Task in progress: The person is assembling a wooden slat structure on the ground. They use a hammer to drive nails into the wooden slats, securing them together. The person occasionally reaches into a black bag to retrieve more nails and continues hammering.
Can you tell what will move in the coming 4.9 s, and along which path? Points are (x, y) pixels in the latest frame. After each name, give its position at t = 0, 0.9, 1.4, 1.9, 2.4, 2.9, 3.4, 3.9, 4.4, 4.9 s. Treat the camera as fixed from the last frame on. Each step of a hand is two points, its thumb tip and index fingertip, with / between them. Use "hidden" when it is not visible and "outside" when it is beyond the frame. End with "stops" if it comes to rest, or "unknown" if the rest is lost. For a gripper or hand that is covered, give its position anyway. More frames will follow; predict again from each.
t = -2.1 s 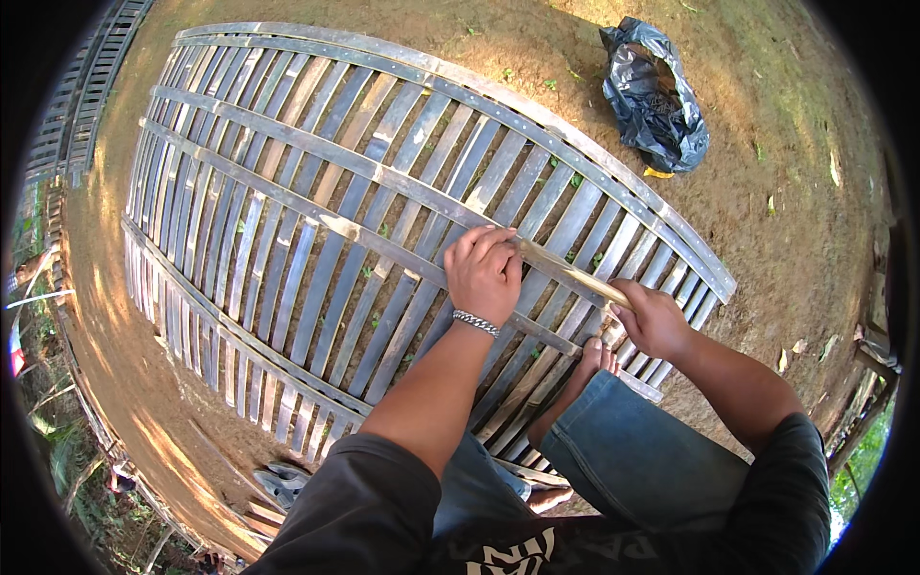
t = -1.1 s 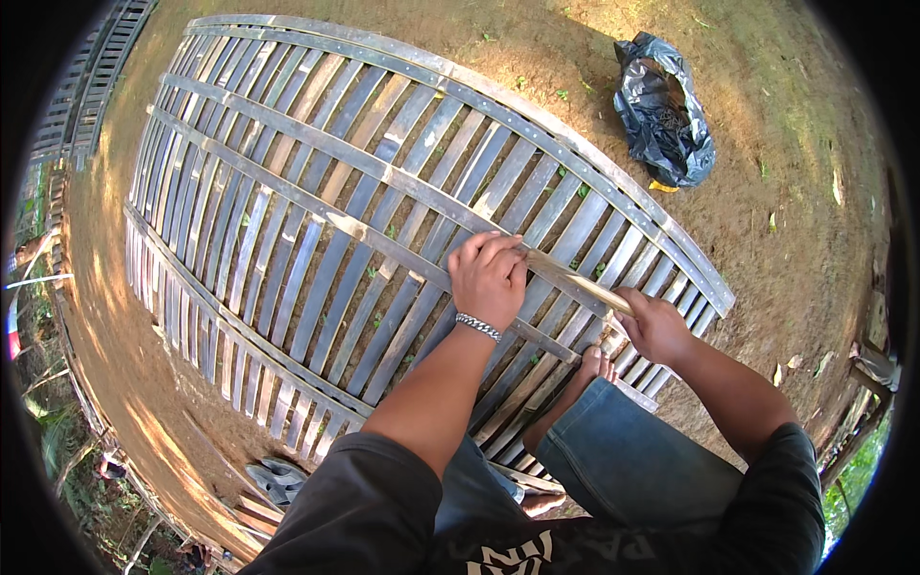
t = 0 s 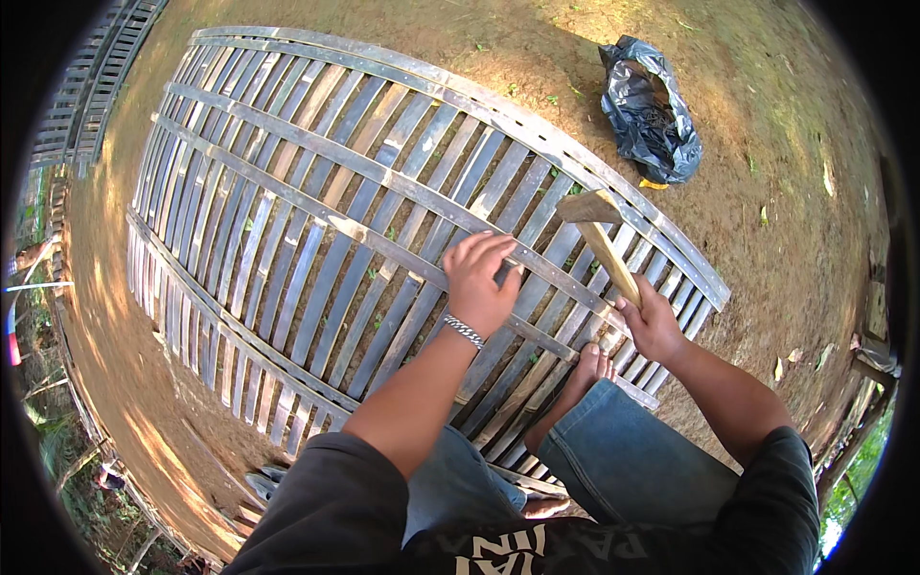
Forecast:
wooden-handled hammer: (602, 247) (608, 286) (586, 303) (565, 287) (586, 290) (569, 289) (577, 284) (619, 306) (563, 287) (594, 291)
left hand: (508, 262)/(510, 248) (487, 177)/(466, 142) (489, 176)/(468, 146) (487, 167)/(469, 139) (490, 168)/(474, 147) stops
right hand: (619, 301)/(622, 283) (624, 339)/(630, 315) (601, 349)/(606, 323) (586, 338)/(591, 312) (591, 340)/(598, 312) (589, 336)/(593, 311) (588, 337)/(595, 310) (592, 335)/(601, 309) (581, 335)/(590, 311) (589, 335)/(596, 313)

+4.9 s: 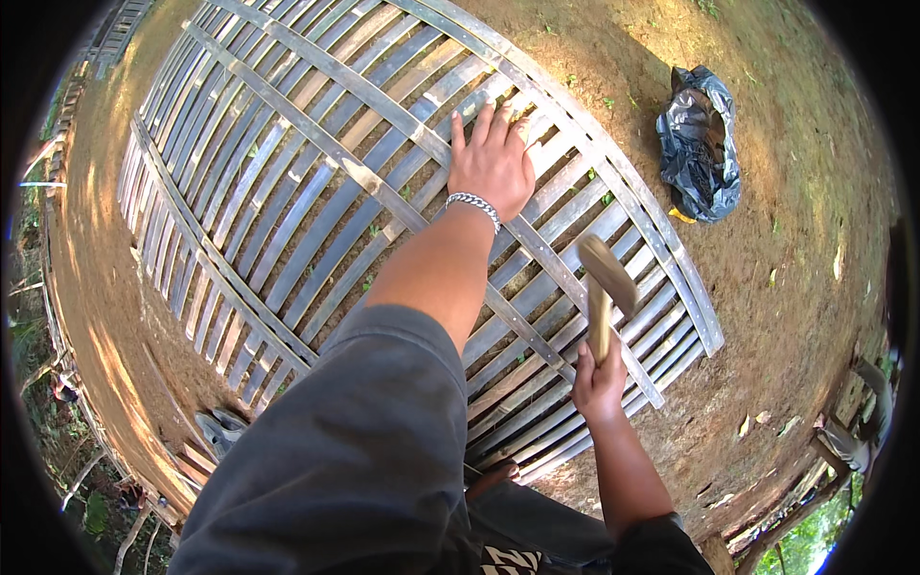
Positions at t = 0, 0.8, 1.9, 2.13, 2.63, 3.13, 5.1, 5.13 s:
wooden-handled hammer: (599, 305) (624, 336) (643, 373) (624, 318) (557, 294) (627, 346) (570, 292) (581, 291)

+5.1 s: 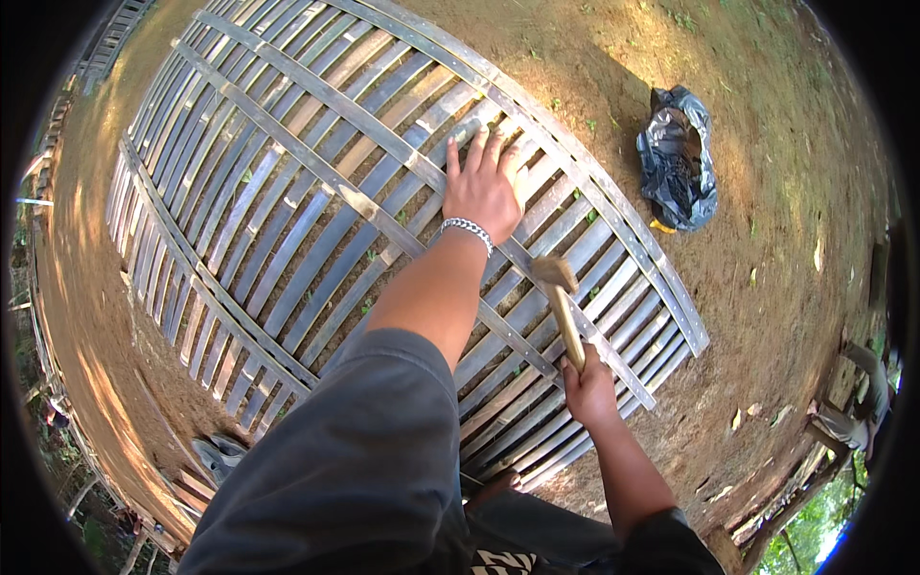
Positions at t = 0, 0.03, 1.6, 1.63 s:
wooden-handled hammer: (561, 306) (571, 305) (633, 270) (633, 270)
left hand: (518, 175)/(509, 149) (518, 174)/(509, 148) (663, 171)/(657, 166) (662, 170)/(656, 163)
right hand: (568, 359)/(578, 349) (570, 358)/(579, 349) (583, 298)/(589, 303) (583, 297)/(589, 302)

